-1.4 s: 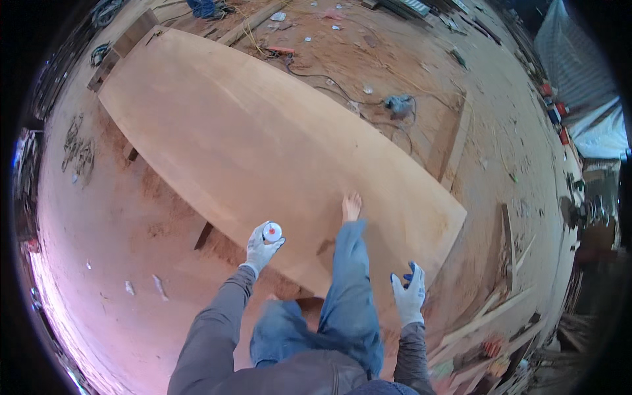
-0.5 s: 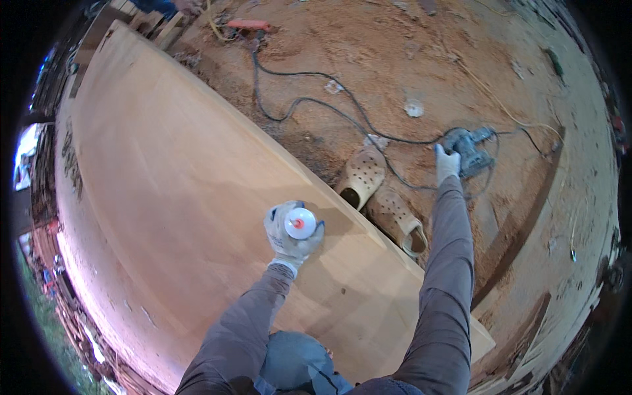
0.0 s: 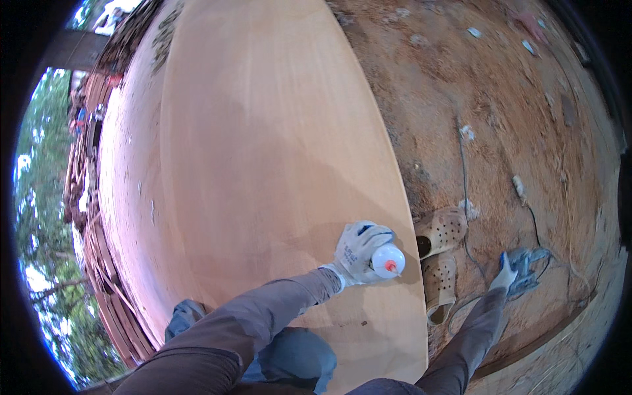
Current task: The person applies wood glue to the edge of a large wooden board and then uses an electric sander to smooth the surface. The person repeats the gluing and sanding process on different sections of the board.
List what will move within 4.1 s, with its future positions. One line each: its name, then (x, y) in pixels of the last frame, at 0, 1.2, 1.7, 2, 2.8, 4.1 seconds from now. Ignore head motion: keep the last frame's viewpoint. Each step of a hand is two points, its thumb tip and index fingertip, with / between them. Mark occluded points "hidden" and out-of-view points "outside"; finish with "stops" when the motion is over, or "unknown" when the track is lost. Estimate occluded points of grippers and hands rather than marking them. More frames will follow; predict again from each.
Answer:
white glue bottle with red nozzle: (387, 261) (208, 296) (180, 304) (177, 309) (171, 254) (192, 263)
blue-gray corded electric sander: (523, 271) (228, 261) (218, 273) stops
left hand: (392, 270)/(393, 238) (215, 303)/(205, 285) (183, 310)/(177, 293) (182, 312)/(176, 295) (174, 259)/(173, 247) (194, 270)/(193, 256)
right hand: (507, 255)/(513, 256) (257, 274)/(271, 249) (226, 296)/(245, 292) (223, 285)/(228, 276) (215, 286)/(218, 276) (222, 301)/(218, 303)

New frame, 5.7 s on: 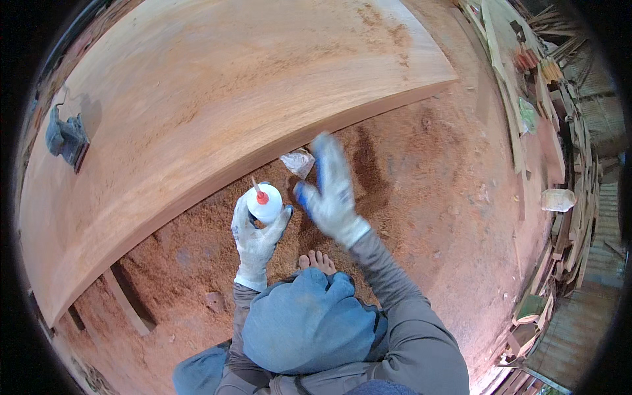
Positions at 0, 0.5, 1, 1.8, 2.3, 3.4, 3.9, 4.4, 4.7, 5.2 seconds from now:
white glue bottle with red nozzle: (264, 202) (272, 199) (386, 157) (394, 152) (397, 151) (405, 145) (410, 145) (411, 144) (410, 145) (402, 149)
left hand: (288, 211)/(265, 190) (297, 211)/(273, 191) (273, 200)/(254, 173) (170, 198)/(149, 189) (170, 199)/(149, 189) unknown
right hand: (303, 186)/(322, 142) (321, 184)/(341, 137) (363, 163)/(395, 141) (379, 157)/(405, 129) (382, 156)/(406, 128) (389, 150)/(414, 122) (395, 149)/(419, 124) (396, 148)/(422, 123) (395, 149)/(421, 125) (386, 153)/(412, 126)

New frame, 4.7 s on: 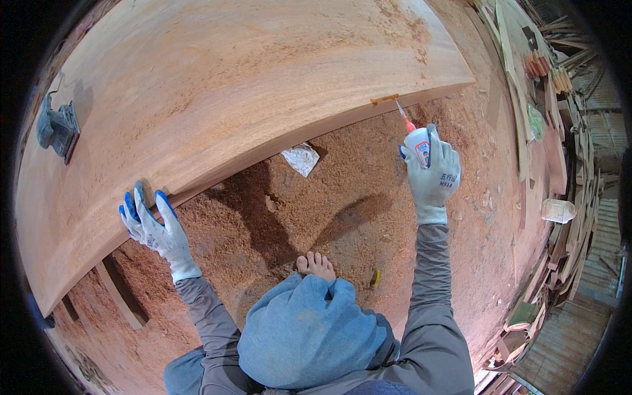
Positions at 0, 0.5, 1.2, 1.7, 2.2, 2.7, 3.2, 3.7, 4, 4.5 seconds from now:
white glue bottle with red nozzle: (419, 146) (410, 150) (389, 149) (341, 164) (313, 186) (387, 200) (372, 166) (373, 167) (367, 169) (352, 172)
left hand: (159, 195)/(138, 186) (161, 193)/(140, 184) (246, 190)/(195, 179) (203, 198)/(160, 200) (190, 189)/(144, 195) (282, 182)/(277, 137) (229, 159)/(212, 128) (201, 166)/(184, 141) stops
right hand: (402, 149)/(432, 126) (393, 153)/(423, 127) (370, 156)/(392, 128) (326, 177)/(342, 142) (298, 201)/(320, 162) (366, 206)/(398, 178) (354, 174)/(383, 138) (354, 176)/(382, 139) (349, 178)/(376, 140) (335, 183)/(363, 141)

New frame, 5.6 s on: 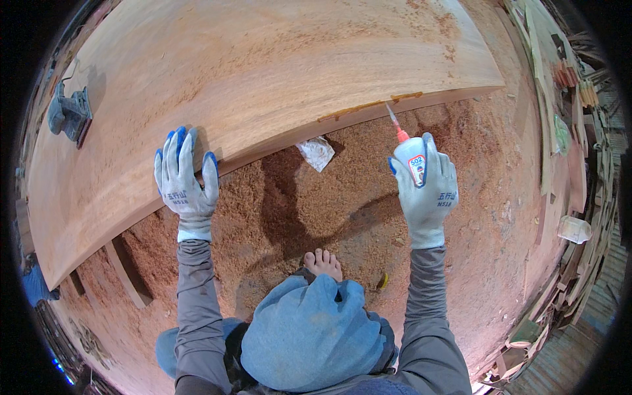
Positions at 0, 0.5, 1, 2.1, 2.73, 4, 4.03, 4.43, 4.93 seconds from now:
white glue bottle with red nozzle: (412, 160) (404, 164) (412, 160) (353, 174) (360, 175) (449, 103) (444, 103) (401, 118) (260, 246)
left hand: (208, 153)/(191, 128) (208, 153)/(191, 128) (207, 152)/(191, 128) (207, 150)/(192, 127) (210, 149)/(193, 127) (208, 149)/(193, 126) (207, 149)/(192, 126) (205, 148)/(189, 127) (257, 269)/(237, 224)
right hand: (391, 162)/(428, 134) (382, 166)/(419, 136) (391, 161)/(428, 134) (343, 182)/(375, 141) (350, 181)/(384, 143) (419, 100)/(446, 91) (411, 98)/(437, 87) (367, 95)/(381, 93) (288, 234)/(290, 200)

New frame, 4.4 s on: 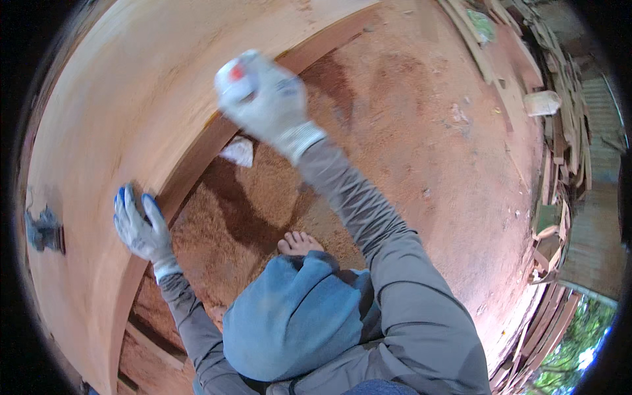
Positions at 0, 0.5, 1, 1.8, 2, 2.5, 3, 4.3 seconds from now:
white glue bottle with red nozzle: (238, 82) (211, 252) (216, 352) (213, 372) stops
small piece of sandpaper: hidden hidden hidden hidden (227, 290) (227, 287) (201, 286) hidden
left hand: (145, 195)/(127, 185) (235, 277)/(200, 245) (237, 316)/(224, 316) (229, 325)/(225, 336) (241, 299)/(222, 305) (235, 285)/(220, 281) (206, 289)/(204, 282) (110, 245)/(101, 241)
right hand: (231, 83)/(242, 74) (244, 232)/(231, 203) (220, 261)/(199, 244) (231, 273)/(215, 279) (235, 281)/(217, 284) (233, 289)/(230, 274) (211, 283)/(208, 276) (279, 80)/(252, 78)

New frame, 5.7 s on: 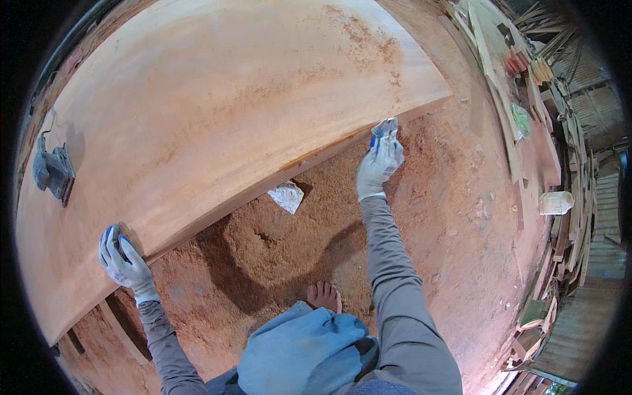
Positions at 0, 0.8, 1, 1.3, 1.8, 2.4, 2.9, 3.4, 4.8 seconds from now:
blue-gray corded electric sander: (53, 172) (53, 172) (53, 172) (53, 172) (55, 177) (67, 296) (274, 199) (323, 176) (393, 133)
small piece of sandpaper: (387, 126) (303, 198) (280, 218) (249, 246) (262, 287) stops
left hand: (119, 238)/(113, 226) (122, 234)/(116, 223) (127, 241)/(116, 232) (78, 199)/(65, 222) (46, 157)/(49, 161) (59, 294)/(51, 280) (87, 139)/(81, 108) (164, 218)/(155, 225) (209, 215)/(197, 230)
right hand: (376, 141)/(382, 131) (290, 186)/(295, 166) (305, 170)/(313, 154) (259, 242)/(257, 225) (320, 265)/(317, 246) (156, 332)/(99, 271) (266, 256)/(288, 203) (310, 212)/(325, 189) (381, 157)/(383, 158)

